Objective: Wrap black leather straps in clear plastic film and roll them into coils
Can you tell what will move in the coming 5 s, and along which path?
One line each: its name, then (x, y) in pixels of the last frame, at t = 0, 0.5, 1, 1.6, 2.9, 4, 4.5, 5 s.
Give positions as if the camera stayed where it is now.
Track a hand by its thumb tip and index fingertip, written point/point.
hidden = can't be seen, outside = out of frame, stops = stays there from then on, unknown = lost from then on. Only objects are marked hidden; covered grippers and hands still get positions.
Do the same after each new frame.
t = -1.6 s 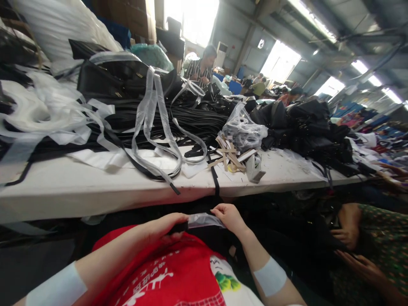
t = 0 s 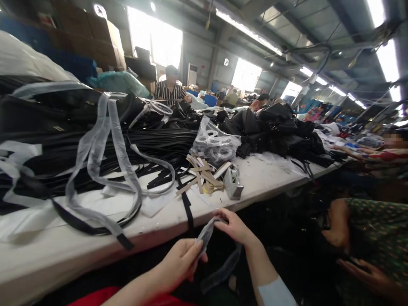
black strap in clear film: (208, 231) (202, 238) (187, 231) (180, 242) (168, 213) (176, 234) (159, 262) (150, 293)
left hand: (204, 243)/(207, 263) (194, 232)/(197, 229) (185, 213)/(196, 229) (178, 224)/(183, 257) (161, 198)/(174, 207) (177, 235)/(169, 256) (161, 232)/(159, 258) (162, 256)/(162, 266)
right hand: (216, 225)/(214, 224) (210, 252)/(203, 271) unknown

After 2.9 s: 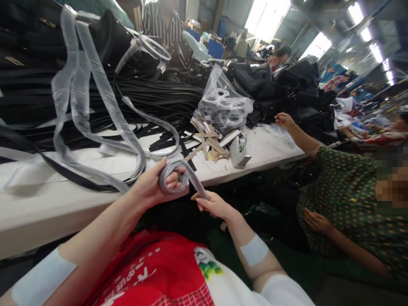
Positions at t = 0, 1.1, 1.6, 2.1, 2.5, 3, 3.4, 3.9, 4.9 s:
black strap in clear film: (177, 176) (186, 196) (171, 217) (164, 238) (160, 239) (158, 237) (159, 239) (164, 245) (161, 245)
white paper strip: hidden hidden hidden (191, 153) (197, 161) (163, 225) (168, 223) (173, 221) (166, 220)
left hand: (169, 161)/(184, 171) (187, 197)/(179, 213) (171, 193)/(171, 213) (172, 212)/(172, 219) (169, 213)/(171, 219) (165, 211)/(170, 217) (167, 214)/(169, 224) (173, 223)/(171, 234) (167, 222)/(166, 230)
right hand: (196, 201)/(192, 201) (217, 182)/(204, 183) (177, 212)/(179, 211) (190, 172)/(187, 164) (194, 163)/(191, 161) (171, 223)/(170, 224) (170, 216)/(174, 217) (166, 214)/(169, 227) (172, 212)/(167, 220)

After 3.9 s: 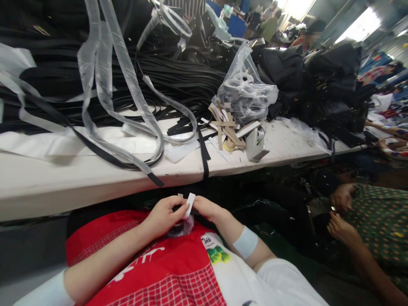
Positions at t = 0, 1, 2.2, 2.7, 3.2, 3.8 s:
black strap in clear film: (181, 224) (179, 224) (187, 200) (193, 196) (198, 192) (192, 187)
white paper strip: (190, 204) (184, 202) (194, 190) (195, 192) (197, 193) (193, 187)
left hand: (190, 205)/(187, 215) (184, 203)/(183, 211) (194, 188)/(196, 185) unknown
right hand: (183, 197)/(185, 208) (190, 195)/(184, 202) (200, 201)/(195, 182) (269, 141)/(263, 146) (252, 162)/(247, 166) (197, 191)/(195, 200)

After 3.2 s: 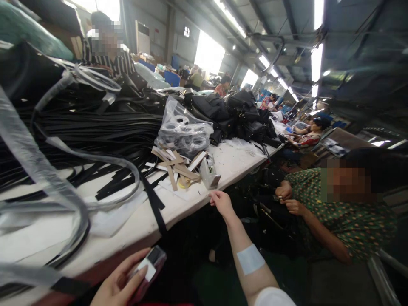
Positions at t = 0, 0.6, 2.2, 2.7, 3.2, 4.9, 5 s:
black strap in clear film: (150, 267) (138, 264) (195, 103) hidden hidden hidden hidden
black strap in clear film: (41, 166) (41, 166) (41, 166) (41, 166) (49, 190) (170, 300) (173, 300)
white paper strip: (147, 270) (140, 264) (193, 101) hidden hidden hidden hidden
right hand: (208, 193)/(207, 198) (145, 268)/(148, 281) (188, 112)/(192, 112) (149, 156)/(146, 151) (69, 237)/(81, 225) (265, 260)/(234, 261) (257, 250)/(232, 260)

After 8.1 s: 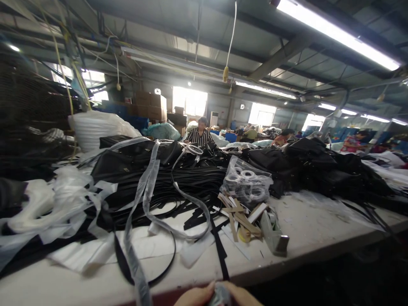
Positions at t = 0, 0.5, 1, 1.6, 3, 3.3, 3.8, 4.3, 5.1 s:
black strap in clear film: (221, 295) (224, 286) (203, 282) (196, 272) (203, 254) (203, 274) (199, 303) outside outside
right hand: outside/(211, 290) (241, 282)/(238, 286) outside (228, 299)/(225, 295) outside (227, 272)/outside (217, 284)/(206, 305) outside (241, 246)/(241, 248)

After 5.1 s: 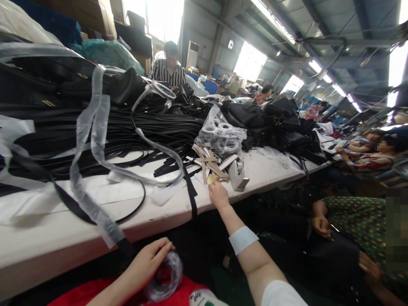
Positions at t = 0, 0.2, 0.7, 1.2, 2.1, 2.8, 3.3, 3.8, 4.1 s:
black strap in clear film: (164, 276) (165, 275) (164, 277) (162, 275) (169, 264) (165, 269) stops
white paper strip: hidden hidden (211, 188) (193, 190) hidden hidden hidden hidden hidden
right hand: (210, 188)/(209, 189) (209, 192)/(209, 193) (208, 193)/(209, 190) (204, 201)/(202, 198) (204, 181)/(207, 175) (212, 179)/(211, 179) (203, 198)/(204, 197) (203, 195)/(204, 197) (203, 195)/(203, 196)

